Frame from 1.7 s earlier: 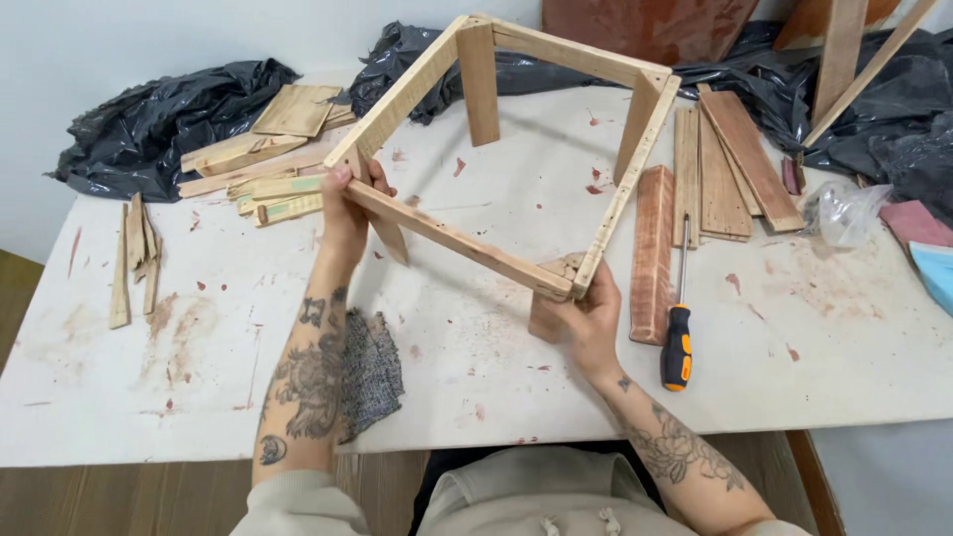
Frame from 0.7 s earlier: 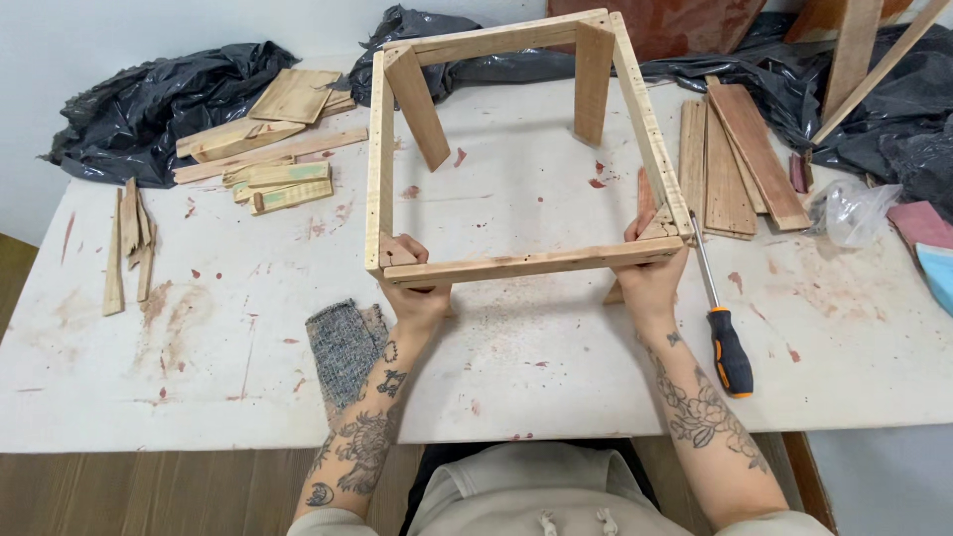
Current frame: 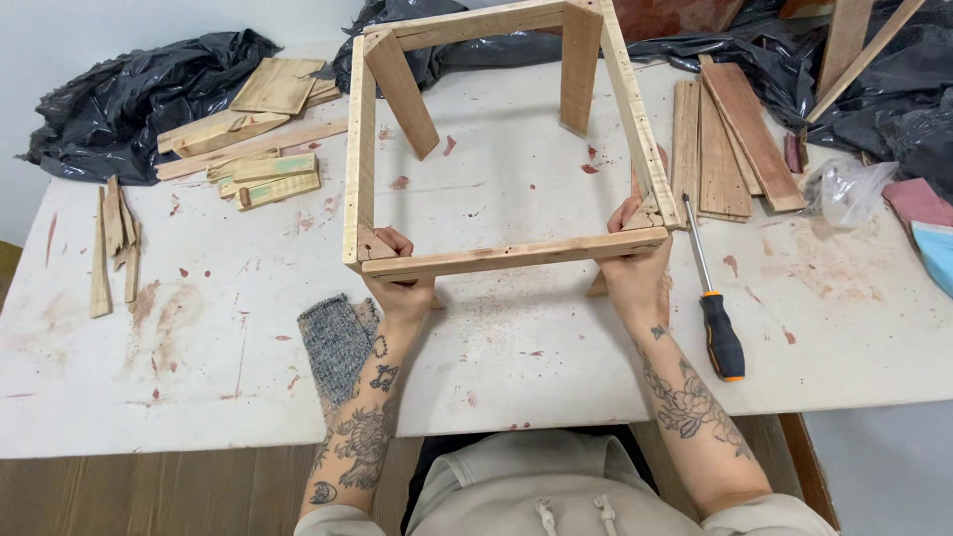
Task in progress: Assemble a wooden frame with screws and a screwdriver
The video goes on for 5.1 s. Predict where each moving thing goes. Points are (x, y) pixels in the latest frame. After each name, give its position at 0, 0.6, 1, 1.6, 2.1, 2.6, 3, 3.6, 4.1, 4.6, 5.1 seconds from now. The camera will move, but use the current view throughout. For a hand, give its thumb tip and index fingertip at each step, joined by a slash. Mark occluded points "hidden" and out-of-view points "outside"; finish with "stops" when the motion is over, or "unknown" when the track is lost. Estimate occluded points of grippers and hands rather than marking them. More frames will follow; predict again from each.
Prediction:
left hand: (428, 255)/(395, 256) (409, 255)/(395, 258) (405, 281)/(394, 254) (416, 119)/(389, 93) (415, 116)/(390, 94) (413, 116)/(382, 86) (414, 115)/(386, 86) (414, 113)/(392, 87) stops
right hand: (584, 241)/(621, 233) (588, 241)/(617, 238) (595, 261)/(630, 223) (554, 87)/(586, 44) (549, 46)/(575, 26) (550, 42)/(579, 24) (550, 43)/(563, 34) (547, 80)/(569, 57) stops

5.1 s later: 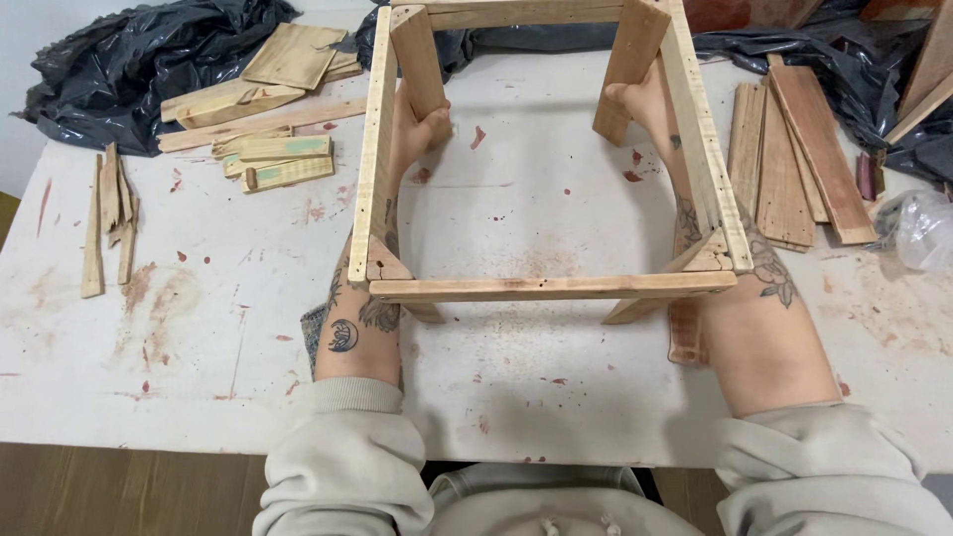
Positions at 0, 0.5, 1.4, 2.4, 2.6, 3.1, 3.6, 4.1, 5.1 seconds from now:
left hand: (446, 109)/(423, 72) (443, 116)/(425, 75) (601, 50)/(619, 16) (600, 115)/(689, 102) (610, 71)/(659, 46) (507, 37)/outside (512, 38)/outside (519, 33)/outside (480, 21)/(521, 7)
right hand: (603, 86)/(625, 61) (603, 84)/(628, 52) (614, 88)/(634, 56) (678, 100)/(669, 65) (675, 107)/(669, 75) (655, 93)/(669, 51) (591, 36)/(593, 40) (589, 38)/(591, 43) (787, 207)/(724, 186)

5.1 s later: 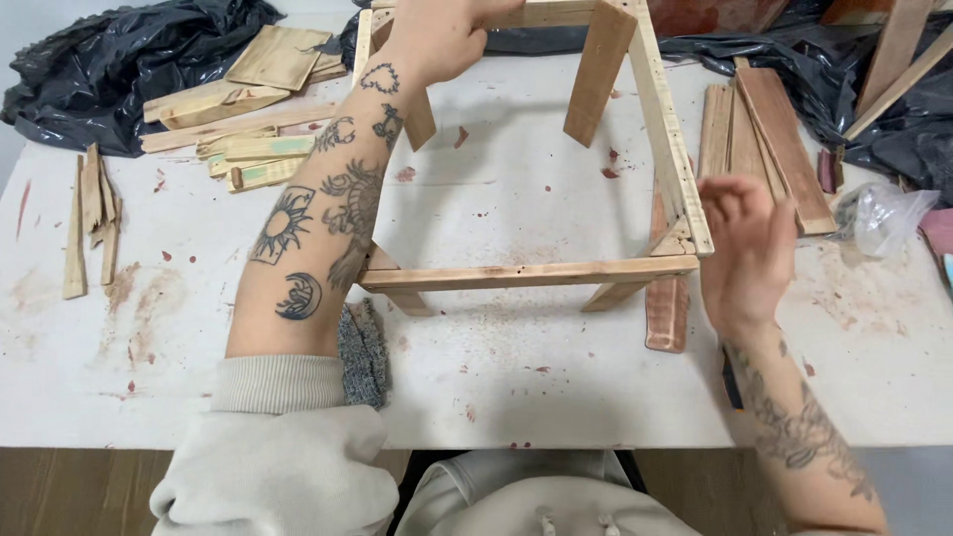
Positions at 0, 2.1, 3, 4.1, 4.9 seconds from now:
left hand: (472, 24)/(512, 11) (467, 34)/(512, 7) (520, 79)/outside (627, 65)/outside (620, 50)/(635, 1)
right hand: (772, 200)/(712, 183) (612, 261)/(628, 256) (602, 266)/(631, 245) (610, 258)/(636, 259) (619, 262)/(643, 260)

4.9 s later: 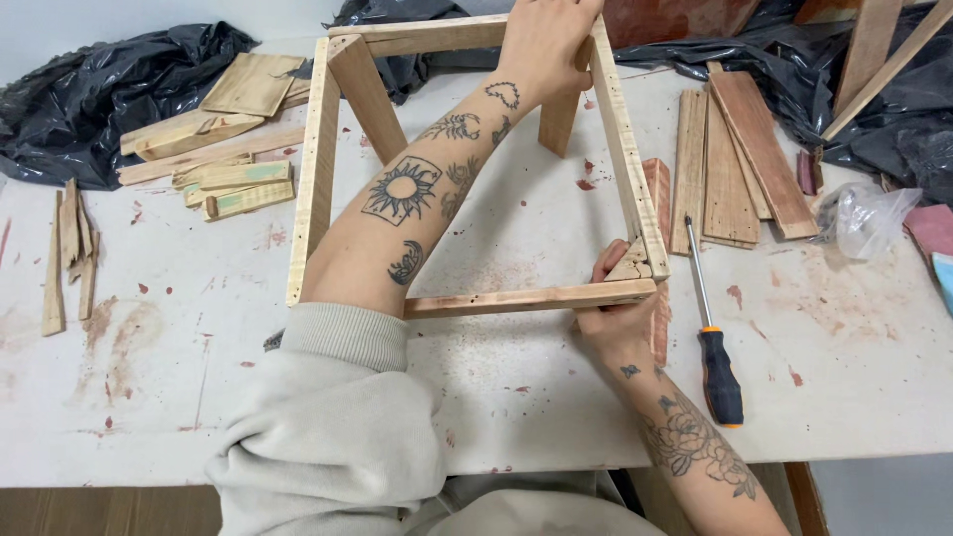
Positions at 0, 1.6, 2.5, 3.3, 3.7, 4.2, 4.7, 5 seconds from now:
square wooden frame with four legs: (476, 167) (459, 175) (482, 167) (458, 176) (456, 178) (456, 161) (450, 125) (435, 128)
reddish-brown flat plank: (762, 152) (762, 152) (762, 152) (762, 152) (762, 152) (762, 152) (745, 134) (762, 135)
left hand: (579, 65)/(588, 17) (288, 63)/outside (335, 314)/(367, 286) (278, 335)/(329, 259) (378, 323)/(304, 255) (369, 274)/(354, 290) (352, 223)/(338, 233) (338, 227)/(315, 229)
right hand: (583, 280)/(606, 278) (696, 67)/(683, 33) (544, 35)/(558, 51) (635, 172)/(640, 115) (754, 389)/(783, 358) (678, 333)/(712, 303) (730, 181)/(768, 164) (743, 167)/(789, 160)

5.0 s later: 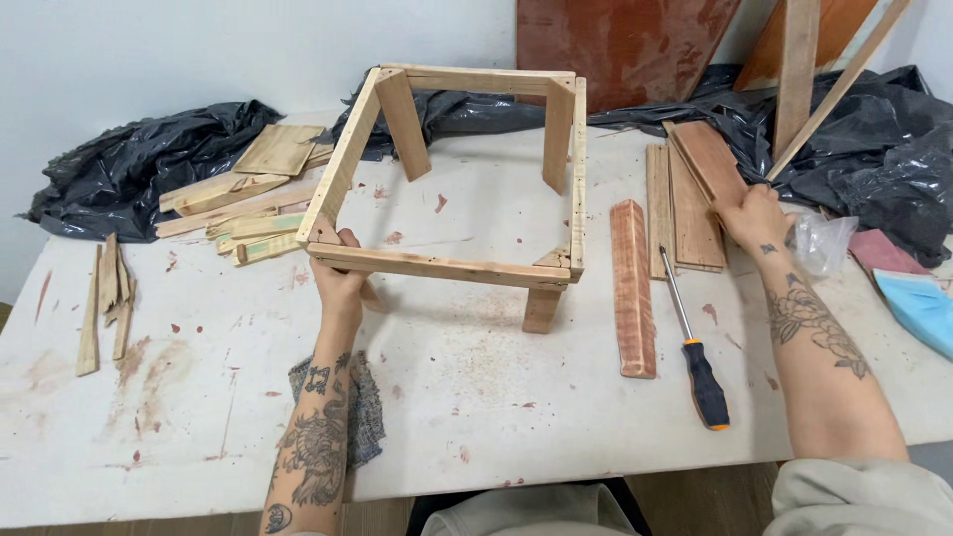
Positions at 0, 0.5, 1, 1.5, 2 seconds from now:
square wooden frame with four legs: (454, 174) (455, 176) (462, 173) (466, 177) (478, 181)
reddish-brown flat plank: (721, 176) (734, 180) (743, 193) (727, 178) (722, 169)
thin pale wooden strip: (694, 171) (694, 171) (692, 171) (677, 162) (675, 148)
wide light-brown plank: (695, 216) (695, 216) (698, 207) (692, 196) (691, 183)
left hand: (373, 258)/(353, 260) (373, 259)/(356, 259) (376, 257)/(362, 255) (376, 266)/(363, 272) (391, 269)/(373, 278)
right hand: (710, 202)/(748, 197) (732, 202)/(760, 191) (677, 253)/(729, 227) (674, 235)/(743, 205) (671, 221)/(752, 178)

